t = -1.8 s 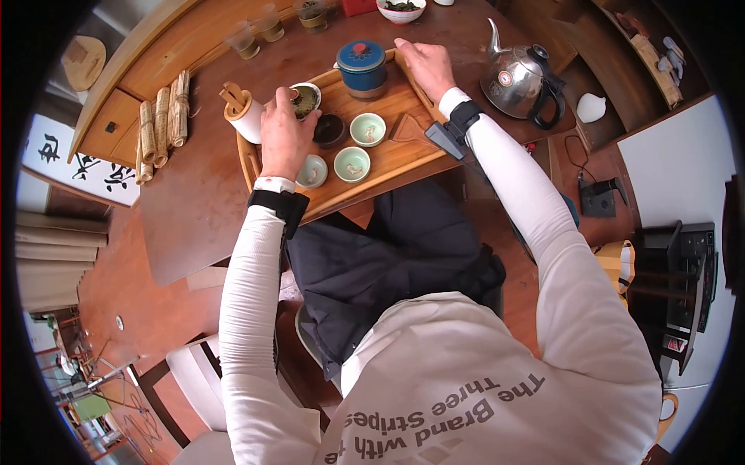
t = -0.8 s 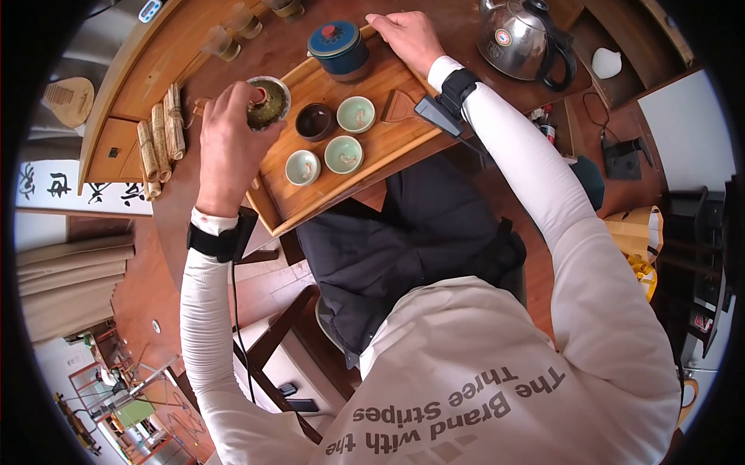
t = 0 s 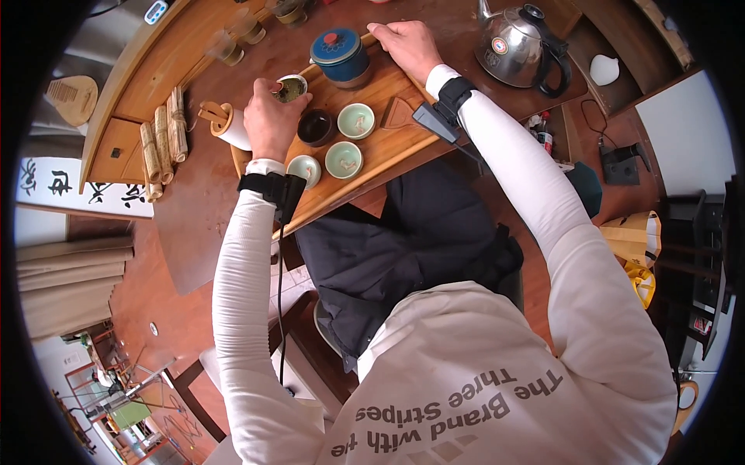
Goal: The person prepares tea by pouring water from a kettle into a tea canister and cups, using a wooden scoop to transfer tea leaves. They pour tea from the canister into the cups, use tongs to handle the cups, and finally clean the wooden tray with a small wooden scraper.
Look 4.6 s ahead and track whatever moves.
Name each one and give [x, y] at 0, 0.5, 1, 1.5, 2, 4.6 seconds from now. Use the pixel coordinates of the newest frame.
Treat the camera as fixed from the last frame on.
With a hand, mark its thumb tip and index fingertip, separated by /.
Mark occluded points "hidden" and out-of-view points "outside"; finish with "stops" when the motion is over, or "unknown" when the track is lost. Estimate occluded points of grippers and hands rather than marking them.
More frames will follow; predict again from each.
blue lidded teapot: [341, 57] [341, 57] [341, 57] [341, 59] [337, 55] [298, 90]
left hand: [307, 95]/[276, 89] [296, 103]/[270, 87] [261, 205]/[250, 184] [256, 201]/[231, 182] [257, 198]/[237, 186] [260, 197]/[239, 188]
right hand: [369, 27]/[381, 44] [369, 27]/[383, 45] [323, 55]/[327, 15] [325, 91]/[308, 38] [318, 80]/[301, 40] [304, 105]/[255, 129]

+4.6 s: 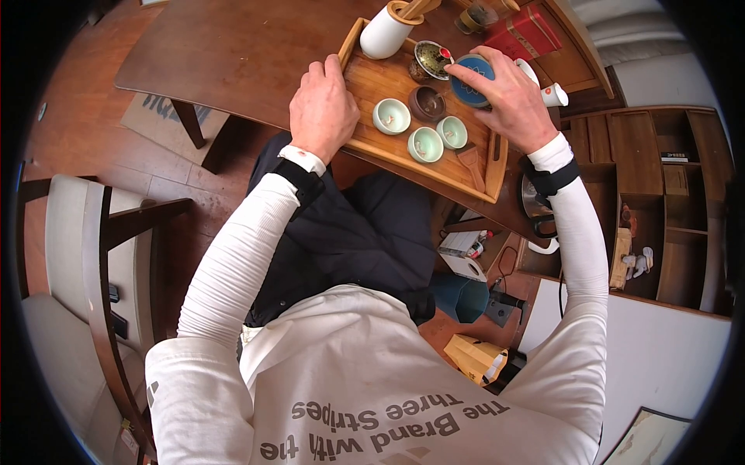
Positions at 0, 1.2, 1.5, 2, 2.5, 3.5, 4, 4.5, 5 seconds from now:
blue lidded teapot: [471, 81] [468, 89] [476, 115] [495, 117] [502, 113] [502, 112] [499, 114] [493, 115] [477, 119]
right hand: [475, 98]/[452, 66] [468, 110]/[448, 78] [482, 135]/[459, 104] [496, 137]/[481, 105] [507, 131]/[487, 100] [509, 131]/[487, 98] [505, 131]/[484, 100] [495, 136]/[476, 102] [483, 147]/[457, 109]

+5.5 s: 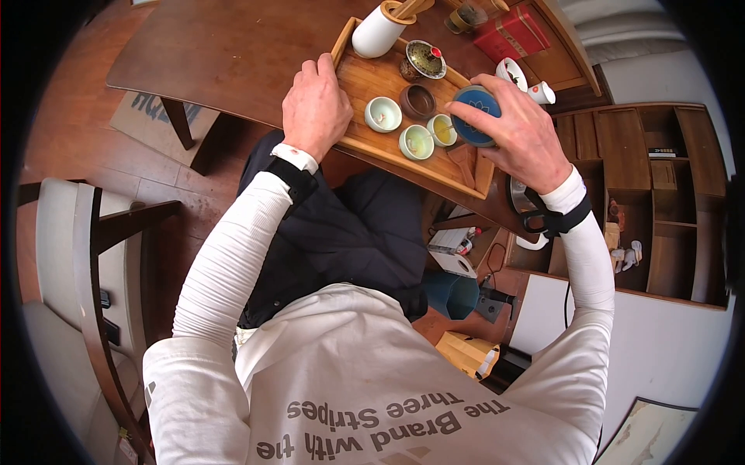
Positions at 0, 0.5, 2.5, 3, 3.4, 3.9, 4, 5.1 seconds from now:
blue lidded teapot: [476, 115] [475, 117] [472, 116] [464, 113] [421, 87] [423, 84] [423, 83] [449, 84]
left hand: [336, 86]/[326, 59] [336, 86]/[326, 59] [336, 86]/[327, 59] [336, 87]/[326, 59] [337, 87]/[327, 58] [343, 97]/[352, 84] [346, 103]/[356, 99] [357, 115]/[361, 109]
right hand: [479, 145]/[456, 106] [479, 145]/[455, 107] [477, 144]/[452, 106] [471, 140]/[444, 103] [435, 106]/[399, 78] [441, 101]/[402, 75] [442, 98]/[403, 73] [459, 105]/[429, 72]

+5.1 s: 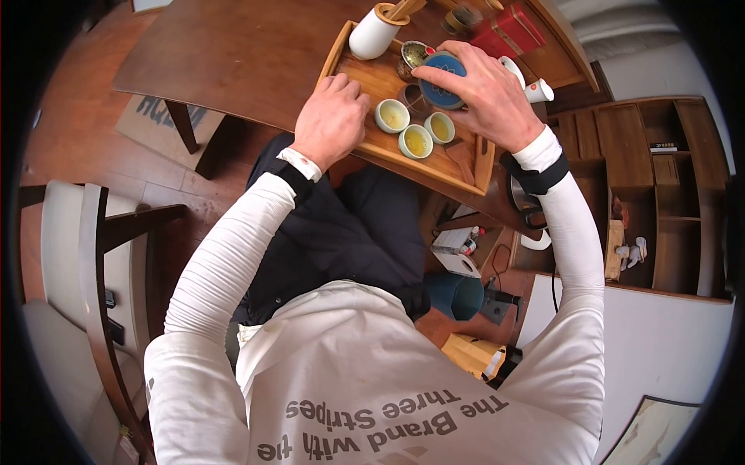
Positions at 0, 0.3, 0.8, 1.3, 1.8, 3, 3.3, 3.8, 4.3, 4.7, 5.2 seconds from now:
blue lidded teapot: [442, 80] [454, 80] [443, 79] [447, 72] [455, 73] [480, 91] [483, 93] stops
pale green teacup: [392, 116] [392, 116] [392, 116] [392, 116] [392, 116] [392, 116] [392, 116] [392, 116] [388, 116] [402, 85] [440, 53]
left hand: [356, 115]/[359, 108] [355, 114]/[353, 113] [356, 112]/[353, 113] [356, 113]/[353, 115] [356, 111]/[352, 115] [358, 111]/[358, 111] [363, 109]/[370, 102] [384, 122]/[386, 91] [393, 134]/[397, 101] [414, 108]/[408, 75] [455, 75]/[446, 43]
right hand: [454, 101]/[422, 69] [463, 99]/[434, 69] [456, 91]/[420, 68] [456, 89]/[425, 63] [463, 84]/[436, 63] [471, 90]/[499, 64] [477, 84]/[502, 68] [501, 143]/[490, 156] stops

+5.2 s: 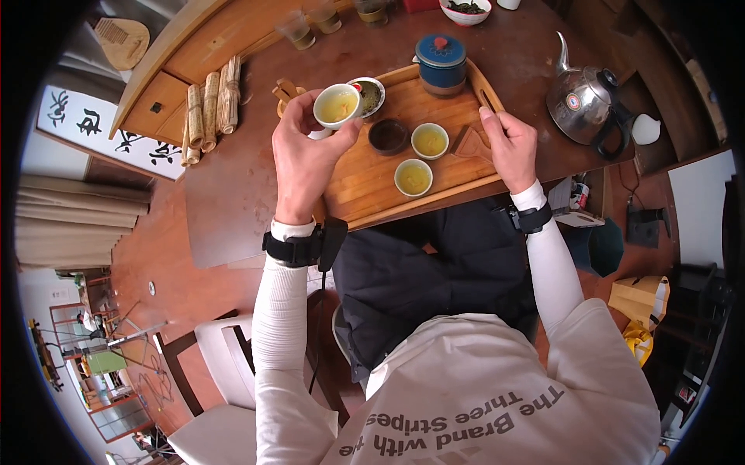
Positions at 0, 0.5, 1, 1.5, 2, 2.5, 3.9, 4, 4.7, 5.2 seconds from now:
pale green teacup: [338, 106] [331, 113] [346, 153] [349, 142] [367, 126] hidden [364, 177] stops
pale green teacup: [413, 178] [413, 178] [413, 178] [413, 178] [413, 178] [413, 178] [414, 176] [414, 177] [390, 157] [371, 132]
left hand: [356, 121]/[329, 96] [348, 134]/[323, 99] [361, 175]/[332, 142] [361, 160]/[335, 130] [366, 144]/[359, 112] [348, 117]/[364, 84] [424, 191]/[401, 161] [426, 188]/[403, 162] [405, 164]/[379, 143] [380, 146]/[364, 114]

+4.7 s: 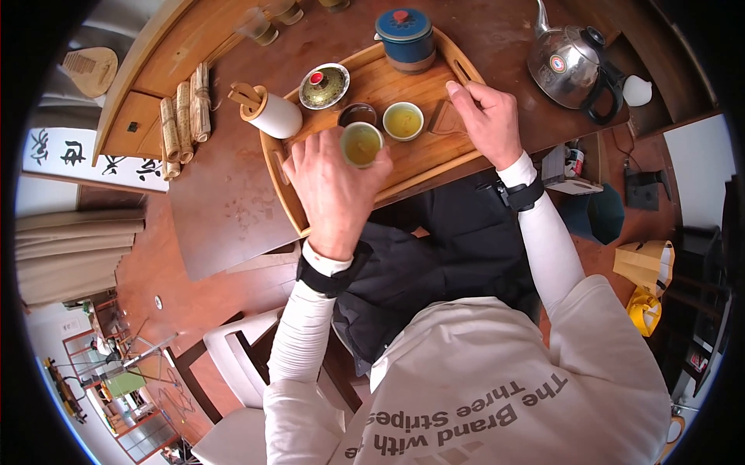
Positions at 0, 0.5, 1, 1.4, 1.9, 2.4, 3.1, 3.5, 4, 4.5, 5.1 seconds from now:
pale green teacup: [361, 144] [339, 120] [337, 108] [366, 160] [371, 165] stops
pale green teacup: [403, 121] [403, 121] [403, 121] [403, 121] [401, 121] [398, 109] [351, 100] [400, 127] [408, 136] stops
dark brown teacup: [357, 115] [357, 115] [357, 115] [357, 115] [357, 115] [357, 115] [357, 115] [357, 115] [356, 121] [344, 117] [428, 56]
left hand: [375, 150]/[344, 132] [349, 134]/[326, 104] [349, 125]/[333, 91] [384, 167]/[349, 147] [390, 176]/[349, 155] [298, 173]/[279, 161] [291, 177]/[279, 165] [299, 172]/[282, 161] [371, 133]/[339, 114] [367, 125]/[329, 111] [462, 73]/[416, 44]
right hand: [449, 86]/[467, 106] [450, 87]/[469, 108] [451, 86]/[470, 107] [436, 96]/[455, 105] [404, 147]/[399, 96] [392, 134]/[388, 94] [364, 111]/[326, 90] [402, 152]/[385, 109] [472, 111]/[475, 56] [611, 61]/[607, 56] [616, 74]/[603, 69]

